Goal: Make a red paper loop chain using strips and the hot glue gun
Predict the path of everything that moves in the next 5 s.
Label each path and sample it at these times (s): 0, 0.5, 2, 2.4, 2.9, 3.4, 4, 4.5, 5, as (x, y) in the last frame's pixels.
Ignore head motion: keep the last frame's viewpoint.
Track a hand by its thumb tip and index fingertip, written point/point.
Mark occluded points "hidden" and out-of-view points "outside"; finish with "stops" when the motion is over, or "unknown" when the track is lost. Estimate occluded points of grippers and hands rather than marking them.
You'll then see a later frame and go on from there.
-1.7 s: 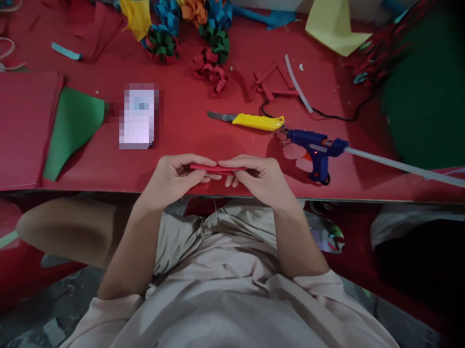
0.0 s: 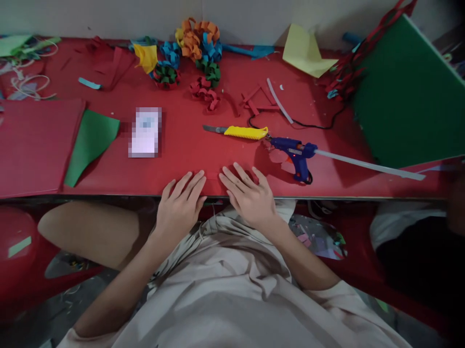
red paper strip: (212, 187) (209, 190) (216, 181) (217, 182) (216, 185) (218, 183) (217, 184) (213, 183) (220, 182)
left hand: (203, 197)/(210, 177) (196, 195)/(202, 177) (214, 184)/(213, 173) (211, 176)/(211, 177) (210, 180)/(213, 179) (212, 176)/(213, 175) (215, 179)/(215, 179) (202, 174)/(210, 174) (217, 186)/(217, 183)
right hand: (230, 192)/(218, 176) (228, 197)/(218, 185) (231, 172)/(230, 180) (223, 181)/(221, 178) (226, 184)/(215, 179) (226, 178)/(220, 174) (219, 179)/(217, 183) (224, 178)/(218, 178) (223, 179)/(220, 179)

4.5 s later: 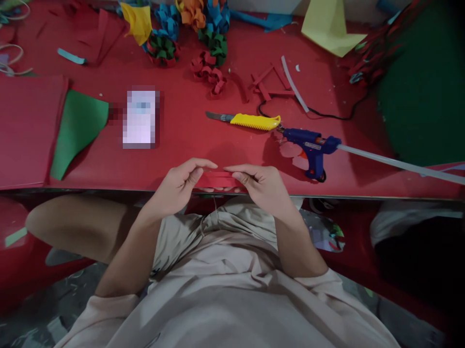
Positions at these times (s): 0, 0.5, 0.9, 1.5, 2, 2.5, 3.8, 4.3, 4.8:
left hand: (205, 169)/(214, 169) (223, 183)/(222, 180) (223, 177)/(217, 167) (220, 169)/(218, 166) (220, 170)/(219, 168) (215, 168)/(214, 167) (218, 174)/(216, 173) (213, 171)/(215, 169) (211, 169)/(214, 171)

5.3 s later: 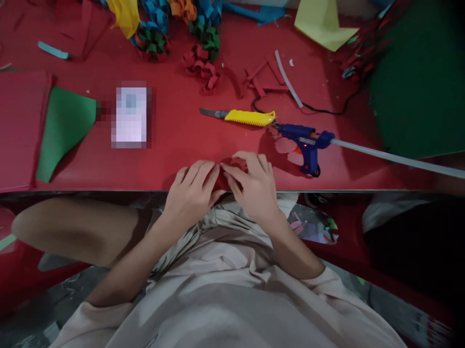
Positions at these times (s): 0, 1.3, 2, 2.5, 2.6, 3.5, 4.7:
red paper strip: (220, 169) (228, 170) (225, 155) (217, 157) stops
blue hot glue gun: (306, 140) (306, 140) (304, 144) (253, 168) (248, 167) (249, 167) (293, 145)
left hand: (223, 189)/(219, 166) (212, 172)/(214, 171) (207, 162)/(216, 157) (207, 166)/(216, 159) (207, 165)/(215, 159) (205, 166)/(215, 158) (216, 189)/(217, 169)
right hand: (228, 173)/(221, 164) (245, 163)/(240, 162) (291, 152)/(286, 157) (248, 178)/(254, 179) (244, 177)/(250, 177) (244, 178)/(249, 173) (284, 159)/(292, 152)

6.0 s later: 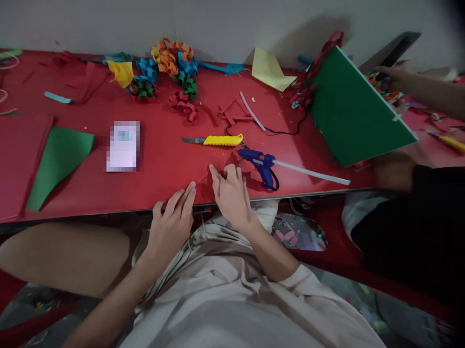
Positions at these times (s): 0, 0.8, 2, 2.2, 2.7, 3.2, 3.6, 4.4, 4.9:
red paper strip: (202, 181) (202, 185) (216, 180) (207, 179) (197, 185) (201, 193) (205, 199) (193, 185) (221, 119)
left hand: (187, 210)/(198, 187) (185, 211)/(197, 196) (210, 185)/(215, 189) (201, 197)/(207, 203) (189, 181)/(197, 175) (193, 190)/(201, 199) (203, 198)/(204, 210) (192, 170)/(195, 168) (230, 125)/(227, 112)
right hand: (214, 178)/(211, 165) (213, 186)/(211, 171) (216, 171)/(208, 171) (203, 163)/(204, 147) (187, 213)/(181, 208) (205, 192)/(203, 189) (203, 195)/(199, 173) (211, 192)/(209, 195) (229, 183)/(225, 173)

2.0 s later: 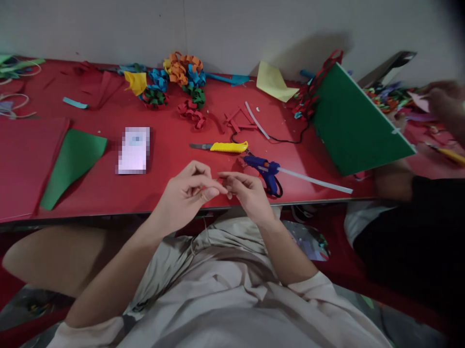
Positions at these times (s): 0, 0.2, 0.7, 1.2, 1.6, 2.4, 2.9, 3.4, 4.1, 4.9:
red paper strip: (222, 185) (213, 184) (204, 189) (207, 197) (210, 203) (199, 189) (228, 127) stops
left hand: (221, 189)/(225, 193) (210, 200)/(215, 207) (200, 185)/(206, 180) (205, 194)/(211, 202) (212, 202)/(212, 213) (203, 174)/(205, 173) (238, 133)/(235, 121) (134, 176)/(119, 158) (133, 182)/(110, 160) (139, 183)/(136, 164)
right hand: (225, 176)/(216, 176) (214, 168)/(214, 153) (198, 215)/(192, 210) (214, 195)/(212, 193) (212, 198)/(210, 177) (219, 196)/(216, 199) (236, 188)/(232, 178) (230, 191)/(223, 186) (263, 200)/(259, 196) (262, 181)/(266, 177)

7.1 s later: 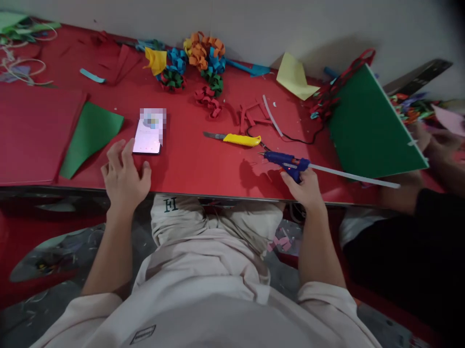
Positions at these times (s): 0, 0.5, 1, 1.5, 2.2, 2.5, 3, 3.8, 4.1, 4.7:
blue hot glue gun: (289, 163) (281, 167) (278, 168) (280, 167) (282, 166) (283, 165) (282, 164) (283, 166) (286, 167) (294, 169)
left hand: (149, 163)/(133, 139) (149, 162)/(132, 141) (149, 163)/(135, 141) (173, 125)/(140, 102) (172, 118)/(137, 93) (149, 134)/(137, 108) (149, 141)/(137, 111) (148, 133)/(145, 119) (209, 160)/(217, 158) (218, 116)/(212, 108)
right hand: (281, 173)/(282, 173) (277, 176)/(274, 173) (276, 175)/(275, 168) (278, 175)/(278, 172) (280, 175)/(278, 168) (281, 174)/(279, 170) (281, 174)/(279, 169) (280, 174)/(278, 169) (284, 174)/(284, 166) (319, 177)/(303, 165)

